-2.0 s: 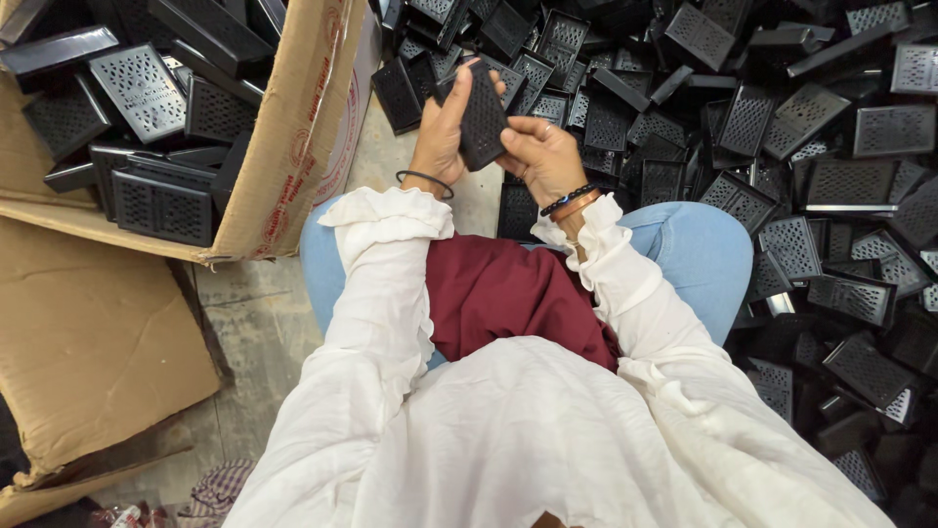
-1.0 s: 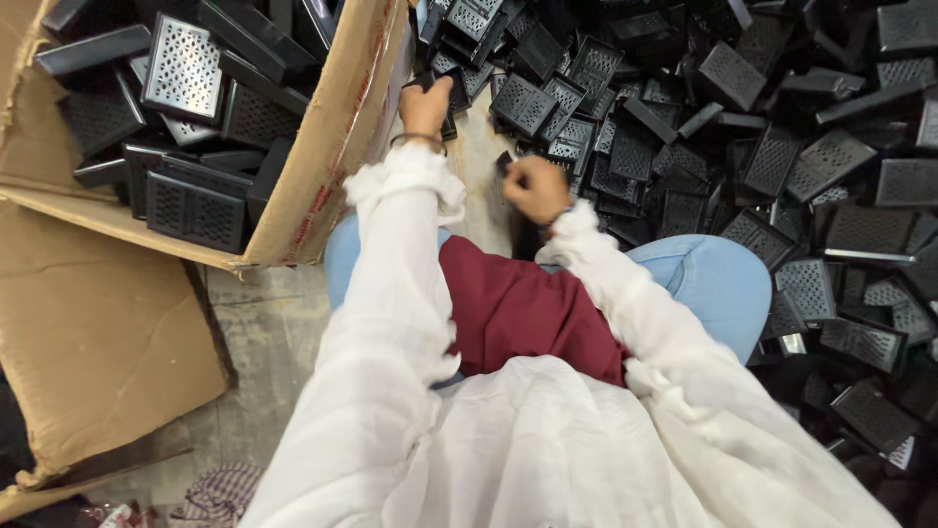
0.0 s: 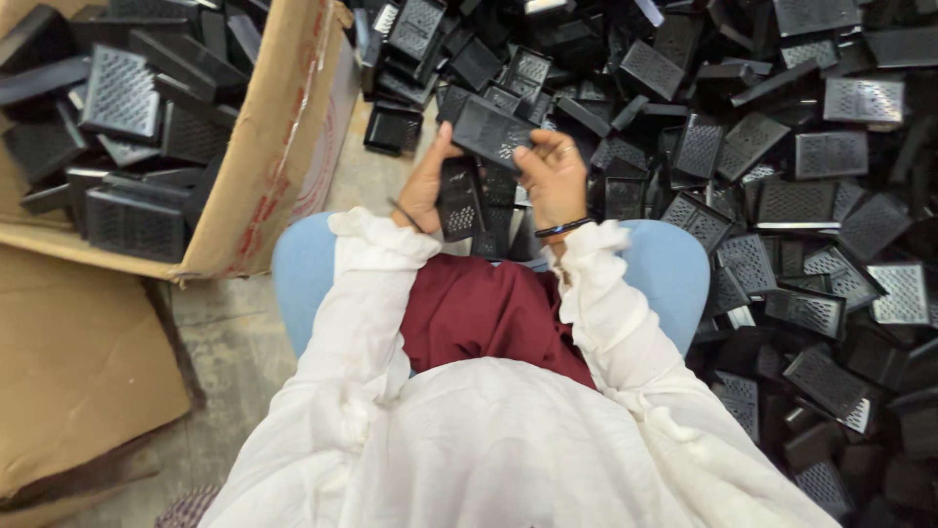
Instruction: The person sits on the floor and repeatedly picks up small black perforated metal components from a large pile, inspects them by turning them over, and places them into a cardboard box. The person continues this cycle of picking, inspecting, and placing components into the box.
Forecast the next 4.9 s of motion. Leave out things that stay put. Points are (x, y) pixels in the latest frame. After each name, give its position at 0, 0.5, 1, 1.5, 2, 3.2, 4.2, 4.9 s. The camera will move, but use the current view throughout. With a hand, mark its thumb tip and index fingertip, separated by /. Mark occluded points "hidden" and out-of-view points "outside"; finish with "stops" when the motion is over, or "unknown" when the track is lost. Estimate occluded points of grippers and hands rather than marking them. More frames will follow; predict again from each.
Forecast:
black perforated case: (460, 198) (465, 195) (472, 177) (471, 177) (467, 179) hidden hidden hidden
black perforated case: (393, 128) (393, 128) (393, 128) (393, 128) (393, 128) (411, 123) (402, 136) (461, 183)
left hand: (450, 139)/(475, 145) (450, 129)/(480, 140) (415, 122)/(465, 123) (414, 123)/(469, 123) (466, 133)/(470, 123) (371, 71)/(390, 84) (397, 89)/(387, 73) (463, 105)/(482, 113)
right hand: (522, 151)/(536, 134) (483, 181)/(500, 157) (468, 200)/(480, 163) (472, 203)/(479, 165) (477, 189)/(481, 160) (401, 152)/(403, 147) (478, 169)/(479, 169) (481, 162)/(510, 129)

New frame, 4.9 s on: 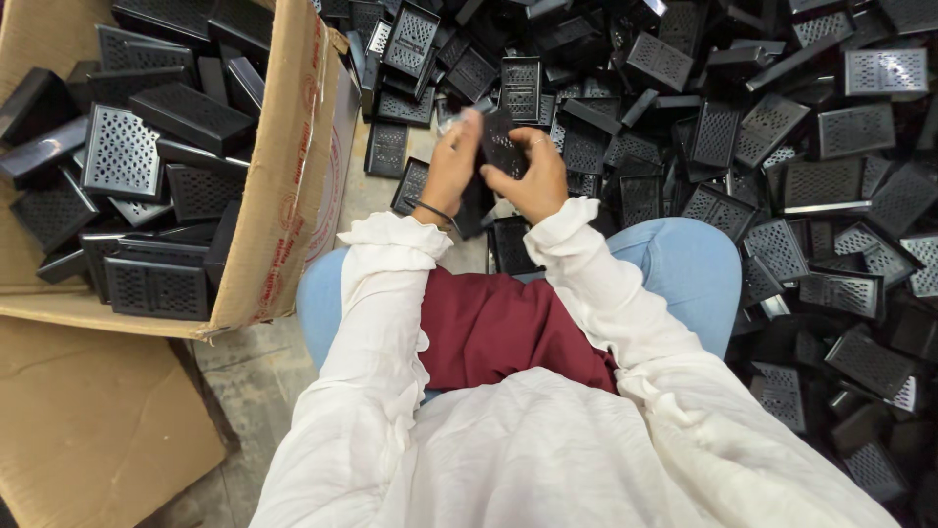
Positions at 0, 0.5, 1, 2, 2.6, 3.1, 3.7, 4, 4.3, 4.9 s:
black perforated case: (473, 198) (475, 160) (461, 148) hidden hidden hidden hidden hidden hidden hidden
left hand: (466, 117)/(485, 122) (419, 113)/(474, 111) (450, 115)/(456, 90) (181, 131)/(230, 74) (334, 117)/(355, 110) (335, 120)/(352, 112) (364, 121)/(380, 118) (363, 116)/(380, 108) (363, 118)/(386, 115) (356, 120)/(377, 116)
right hand: (489, 173)/(516, 136) (471, 190)/(483, 153) (497, 159)/(490, 141) (493, 160)/(496, 146) (416, 135)/(400, 75) (477, 122)/(477, 115) (388, 137)/(389, 121) (408, 137)/(406, 118) (393, 126)/(394, 116) (390, 69)/(392, 69)

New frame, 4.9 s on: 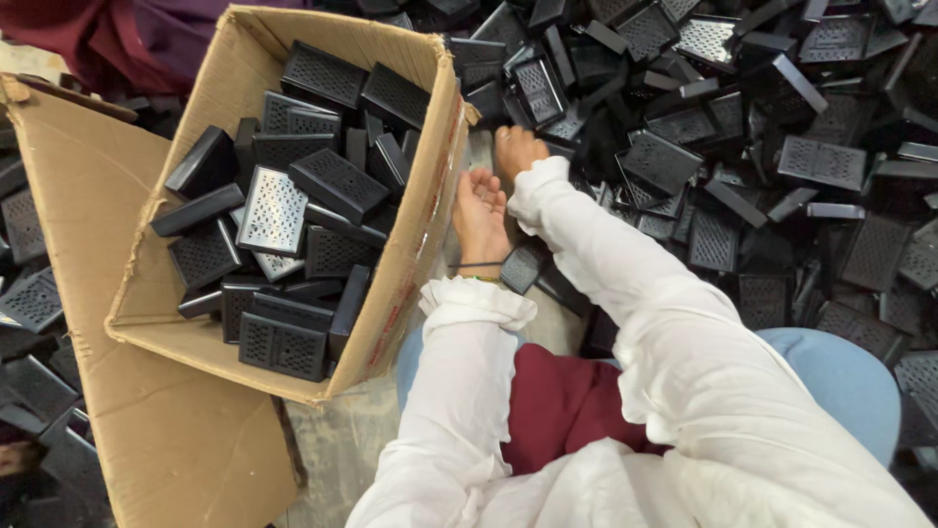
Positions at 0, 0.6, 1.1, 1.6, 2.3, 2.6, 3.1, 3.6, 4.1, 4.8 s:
black perforated case: hidden (711, 205) (599, 262) (617, 263) (588, 243) (602, 251) (611, 247) (599, 236) (280, 135) (206, 157)
black perforated case: hidden hidden (503, 174) (503, 174) (503, 174) (503, 174) (503, 174) (503, 174) (503, 174) (508, 194)
left hand: (461, 173)/(481, 170) (572, 184)/(577, 204) (561, 213)/(602, 207) (579, 197)/(626, 232) (517, 194)/(572, 182) (539, 199)/(594, 189) (564, 205)/(609, 191) (584, 200)/(599, 186) (303, 166)/(351, 125) (506, 140)/(502, 143)
right hand: (501, 127)/(503, 126) (703, 215)/(713, 210) (581, 303)/(588, 287) (644, 245)/(647, 213) (593, 265)/(622, 215) (592, 274)/(605, 230) (585, 275)/(611, 230) (628, 248)/(618, 229) (577, 168)/(580, 148) (515, 153)/(509, 136)

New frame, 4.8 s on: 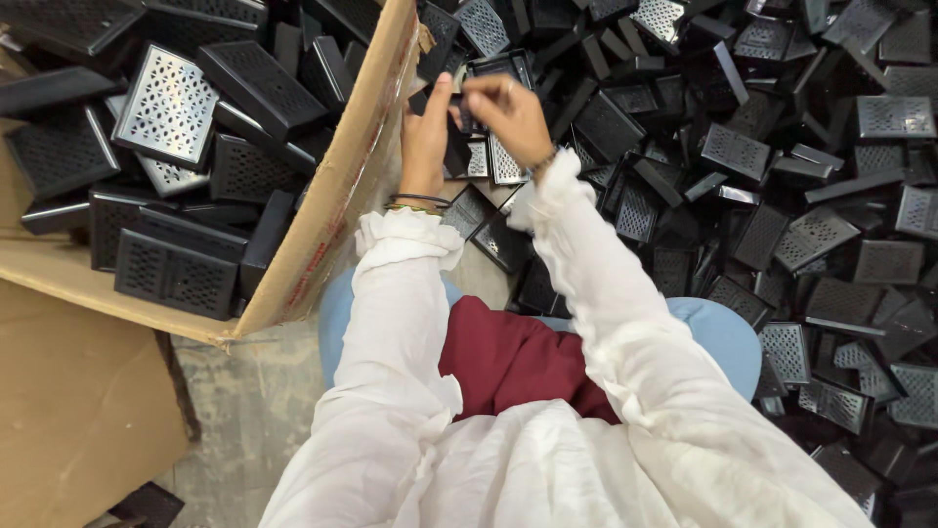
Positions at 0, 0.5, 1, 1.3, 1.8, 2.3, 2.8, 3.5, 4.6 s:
black perforated case: (450, 139) (460, 154) (480, 171) (495, 145) (494, 138) (512, 112) (464, 29) hidden hidden
black perforated case: hidden hidden hidden hidden hidden hidden hidden (497, 105) (451, 138)
left hand: (453, 80)/(447, 85) (465, 102)/(457, 100) (502, 103)/(498, 116) (433, 73)/(498, 78) (504, 106)/(504, 86) (512, 107)/(519, 104) (402, 62)/(429, 58) (472, 87)/(474, 78) (433, 96)/(436, 91)
right hand: (462, 94)/(458, 75) (531, 141)/(517, 125) (499, 158)/(530, 118) (488, 166)/(502, 130) (488, 167)/(501, 129) (545, 142)/(541, 128) (536, 24)/(533, 3) (522, 92)/(484, 89) (462, 98)/(465, 93)

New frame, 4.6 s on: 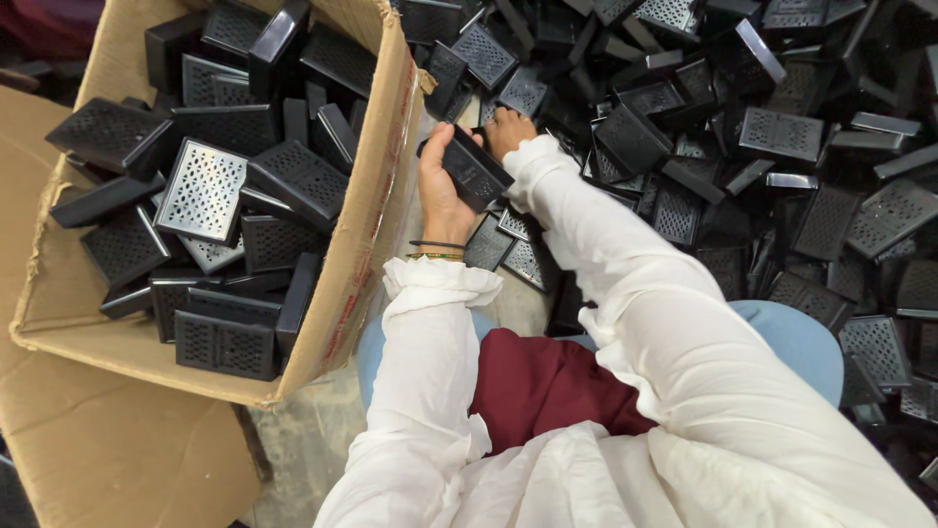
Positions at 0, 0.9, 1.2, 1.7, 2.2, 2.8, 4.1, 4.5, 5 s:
black perforated case: (469, 166) (466, 170) (457, 168) (463, 158) (484, 161) (476, 159) (239, 239) stops
black perforated case: hidden hidden hidden hidden hidden hidden (462, 168) (458, 168) (490, 152)
left hand: (446, 128)/(449, 123) (437, 131)/(447, 135) (414, 127)/(432, 135) (397, 118)/(449, 106) (417, 107)/(473, 96) (461, 103)/(476, 95) (430, 123)/(430, 115) (423, 124)/(422, 117) (471, 114)/(444, 115)
right hand: (477, 122)/(480, 117) (470, 162)/(486, 147) (474, 159)/(483, 148) (506, 164)/(524, 126) (485, 184)/(494, 141) (517, 159)/(512, 141) (491, 141)/(486, 132) (450, 135)/(451, 124) (502, 146)/(511, 140)

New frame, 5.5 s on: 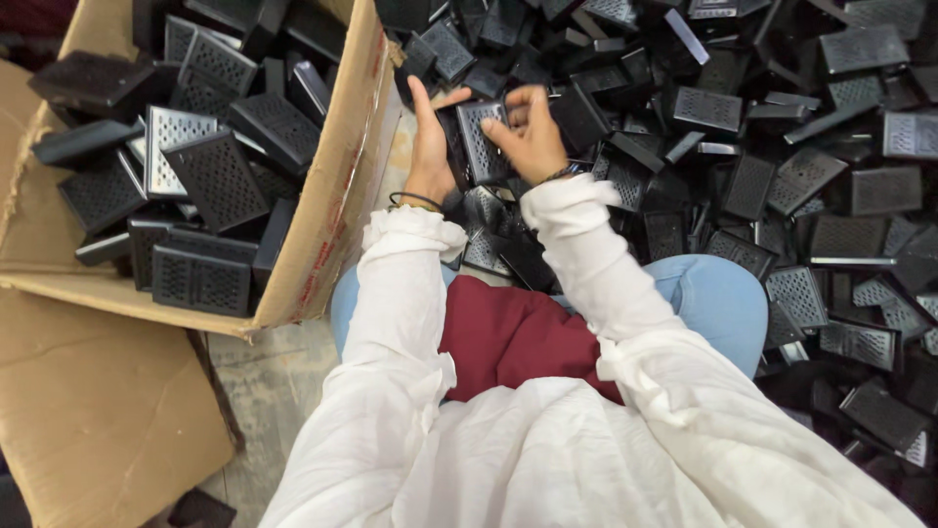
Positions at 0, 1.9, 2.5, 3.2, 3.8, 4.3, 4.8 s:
black perforated case: (475, 144) hidden (266, 91) (266, 91) (266, 91) hidden hidden
black perforated case: hidden hidden (453, 145) (424, 138) (416, 137) hidden hidden
left hand: (407, 87)/(466, 94) (361, 84)/(384, 58) (433, 98)/(406, 101) (410, 100)/(404, 99) (389, 86)/(406, 92) unknown

